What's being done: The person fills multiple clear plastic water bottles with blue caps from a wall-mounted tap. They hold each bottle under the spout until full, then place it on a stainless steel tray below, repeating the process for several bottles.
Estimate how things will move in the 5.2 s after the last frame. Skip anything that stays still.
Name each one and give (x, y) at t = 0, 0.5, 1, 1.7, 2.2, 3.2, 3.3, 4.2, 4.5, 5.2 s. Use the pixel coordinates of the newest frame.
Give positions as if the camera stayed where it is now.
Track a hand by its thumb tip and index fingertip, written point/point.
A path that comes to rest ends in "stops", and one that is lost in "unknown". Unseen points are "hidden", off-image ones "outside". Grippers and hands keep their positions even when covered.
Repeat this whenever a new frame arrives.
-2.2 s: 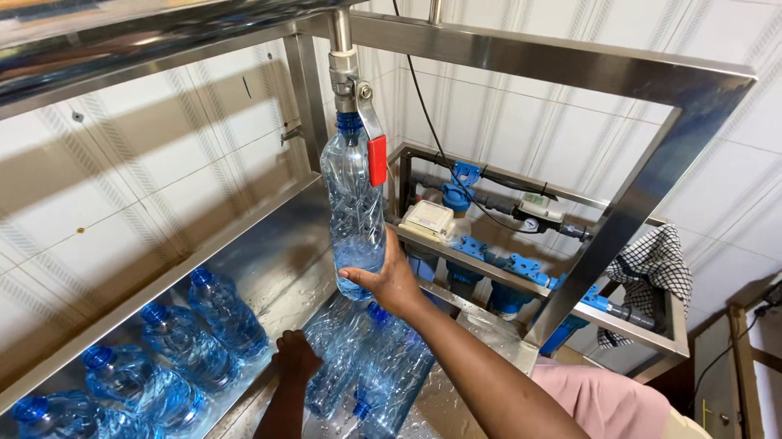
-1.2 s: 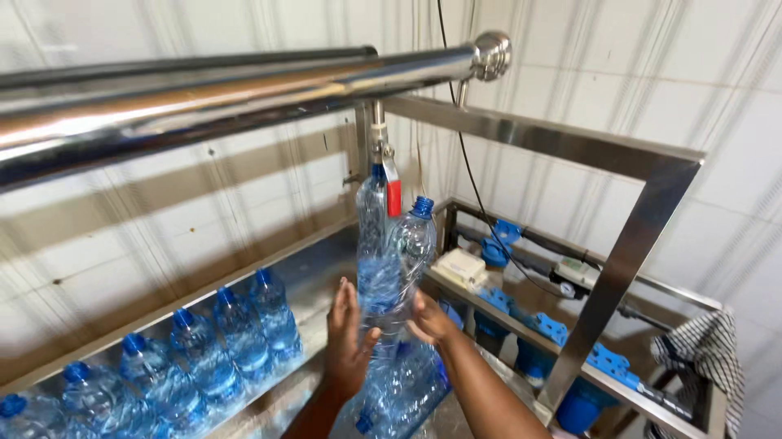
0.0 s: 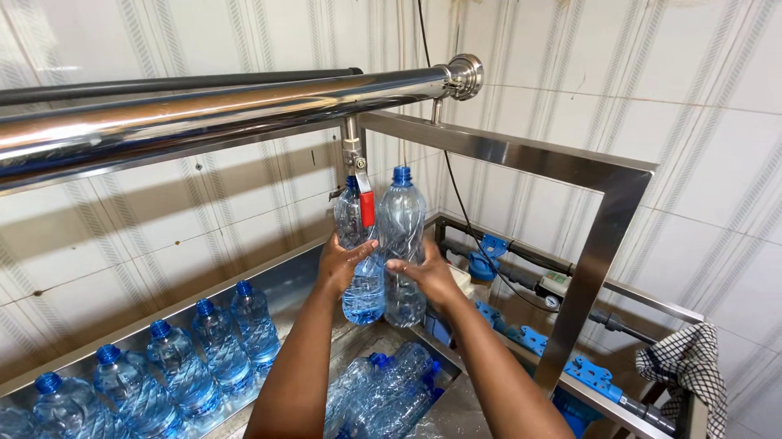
right hand: (387, 268)/(414, 241) (384, 271)/(407, 250) (389, 274)/(421, 242) (417, 254)/(420, 238) (419, 265)/(423, 255) (386, 283)/(416, 245) (386, 283)/(413, 243) (389, 283)/(418, 243) (396, 286)/(424, 246) (424, 282)/(443, 239)

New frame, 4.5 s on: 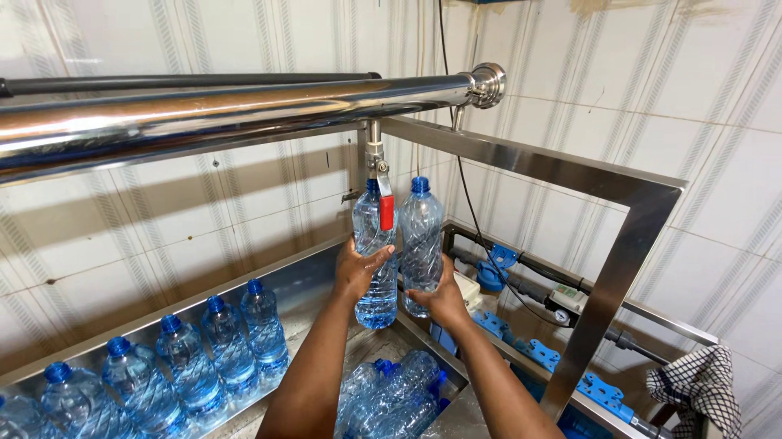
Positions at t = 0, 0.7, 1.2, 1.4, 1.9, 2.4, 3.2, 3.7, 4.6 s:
clear plastic bottle with blue neck: (375, 256) (375, 256) (290, 343) (275, 357) (289, 342) (298, 364) stops
clear plastic bottle with blue neck: (420, 246) (425, 244) (373, 256) stops
clear plastic bottle with blue neck: (357, 391) (357, 391) (357, 391) (357, 391) (357, 391) (357, 391) (415, 290) (422, 290) (423, 296)
left hand: (395, 247)/(370, 235) (393, 255)/(366, 244) (314, 354)/(281, 346) (304, 377)/(272, 365) (316, 372)/(280, 356) outside/(299, 423) (383, 343)/(358, 299) (375, 272)/(348, 241) (375, 258)/(379, 248)
right hand: (405, 292)/(435, 253) (433, 290)/(454, 247) (360, 300)/(388, 264) (358, 301)/(398, 263) (360, 302)/(393, 263) (360, 303)/(394, 265) (434, 297)/(391, 289) (443, 293)/(400, 292) (449, 297)/(396, 300)

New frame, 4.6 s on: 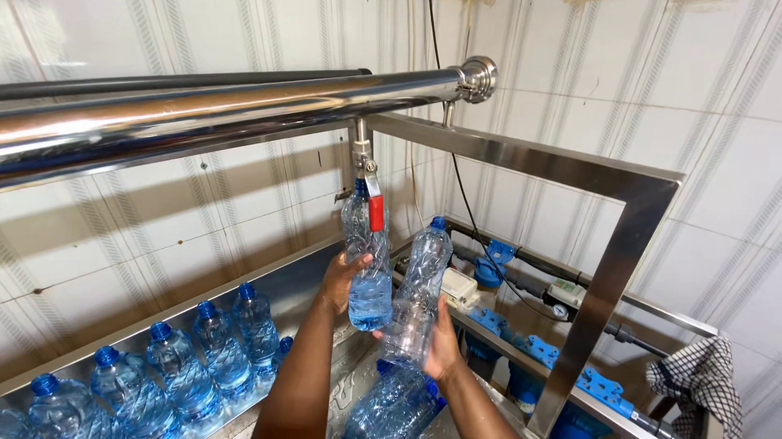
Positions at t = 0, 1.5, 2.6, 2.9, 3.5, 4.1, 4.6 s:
clear plastic bottle with blue neck: (417, 295) (407, 256) (402, 270) (403, 274) (403, 275) (418, 255) (408, 257)
left hand: (370, 258)/(373, 247) (382, 242)/(353, 236) (381, 244)/(352, 235) (381, 246)/(354, 235) (379, 246)/(353, 235) (384, 244)/(353, 235) (385, 243)/(354, 236)
right hand: (444, 296)/(391, 299) (407, 297)/(429, 252) (396, 324)/(413, 273) (391, 325)/(415, 281) (388, 326)/(407, 280) (400, 294)/(429, 263) (388, 301)/(416, 265)

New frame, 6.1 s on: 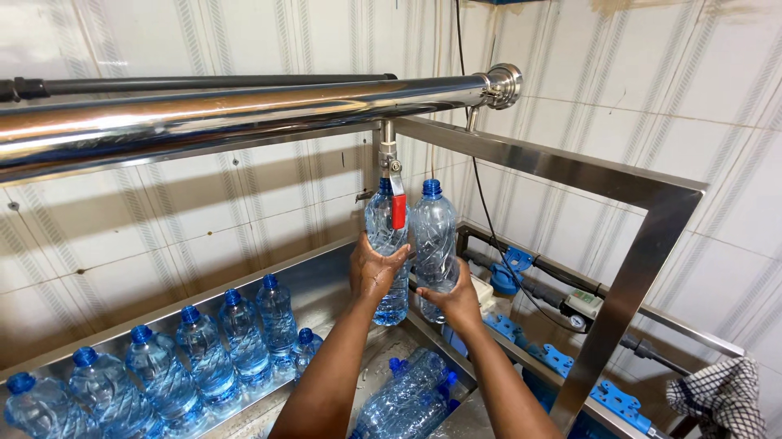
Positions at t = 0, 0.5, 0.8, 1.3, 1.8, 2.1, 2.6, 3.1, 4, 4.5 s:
clear plastic bottle with blue neck: (387, 254) (385, 263) (345, 356) (272, 394) (279, 375) stops
clear plastic bottle with blue neck: (434, 250) (437, 244) (404, 250) (389, 251) stops
clear plastic bottle with blue neck: hidden (393, 386) (393, 386) (393, 386) (393, 386) (393, 386) (394, 390) (429, 336) (465, 332) (448, 260)
left hand: (408, 243)/(376, 235) (408, 259)/(365, 247) (369, 366)/(339, 348) (295, 398)/(256, 387) (295, 380)/(236, 382) (359, 302)/(304, 270) (409, 254)/(384, 246) (407, 253)/(385, 243) (404, 250)/(377, 239) (408, 249)/(376, 239)
right hand: (414, 289)/(447, 257) (435, 285)/(465, 247) (394, 288)/(417, 250) (371, 298)/(399, 262) (374, 298)/(404, 259) (370, 301)/(397, 269) (393, 393)/(390, 340) (426, 359)/(435, 331) (451, 356)/(486, 325) (437, 287)/(438, 272)

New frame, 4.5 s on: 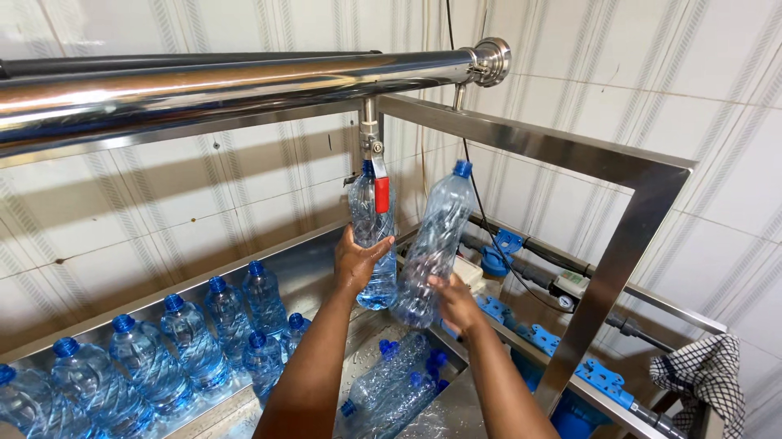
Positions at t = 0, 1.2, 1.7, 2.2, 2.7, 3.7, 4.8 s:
clear plastic bottle with blue neck: (435, 246) (416, 242) (419, 232) (417, 233) (418, 235) (415, 244) (415, 244)
right hand: (426, 274)/(427, 258) (423, 271)/(405, 260) (407, 277)/(423, 244) (398, 283)/(423, 242) (402, 275)/(424, 247) (406, 283)/(416, 254) (406, 282)/(417, 253)

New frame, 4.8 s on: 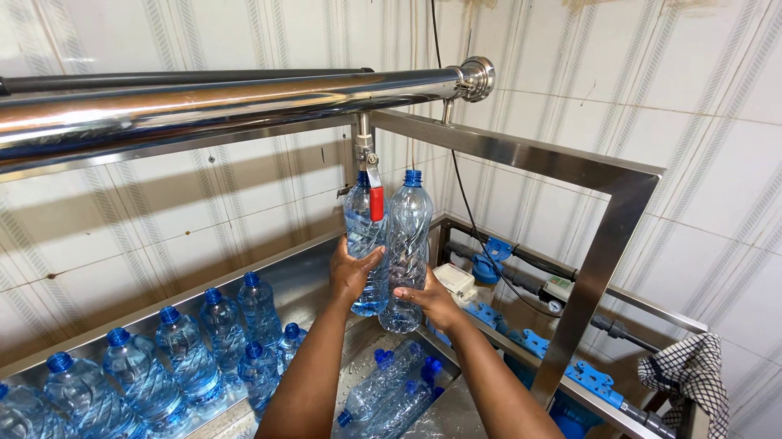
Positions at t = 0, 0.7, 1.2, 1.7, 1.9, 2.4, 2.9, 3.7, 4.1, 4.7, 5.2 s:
clear plastic bottle with blue neck: (365, 244) (366, 245) (368, 244) (363, 266) (339, 306) (228, 433) (229, 409) (223, 402) stops
clear plastic bottle with blue neck: (406, 251) (406, 252) (416, 241) (417, 239) (396, 236) (373, 246) (376, 248) (372, 249) (372, 251) (369, 249) (366, 248)
clear plastic bottle with blue neck: (384, 382) (384, 382) (384, 382) (384, 382) (384, 382) (384, 382) (384, 382) (384, 382) (377, 392) (415, 327) (428, 303)
left hand: (385, 245)/(355, 235) (385, 246)/(361, 234) (384, 245)/(361, 236) (384, 271)/(354, 258) (356, 316)/(334, 297) (249, 425)/(215, 422) (252, 412)/(219, 397) (393, 245)/(349, 212) (391, 245)/(362, 225) (390, 241)/(366, 224) (398, 240)/(371, 225)
right hand: (398, 290)/(408, 261) (399, 289)/(410, 261) (403, 284)/(435, 247) (415, 281)/(440, 242) (392, 280)/(419, 243) (354, 288)/(383, 256) (359, 293)/(398, 258) (356, 292)/(379, 268) (389, 380)/(373, 354) (408, 346)/(425, 322) (411, 323)/(442, 301)

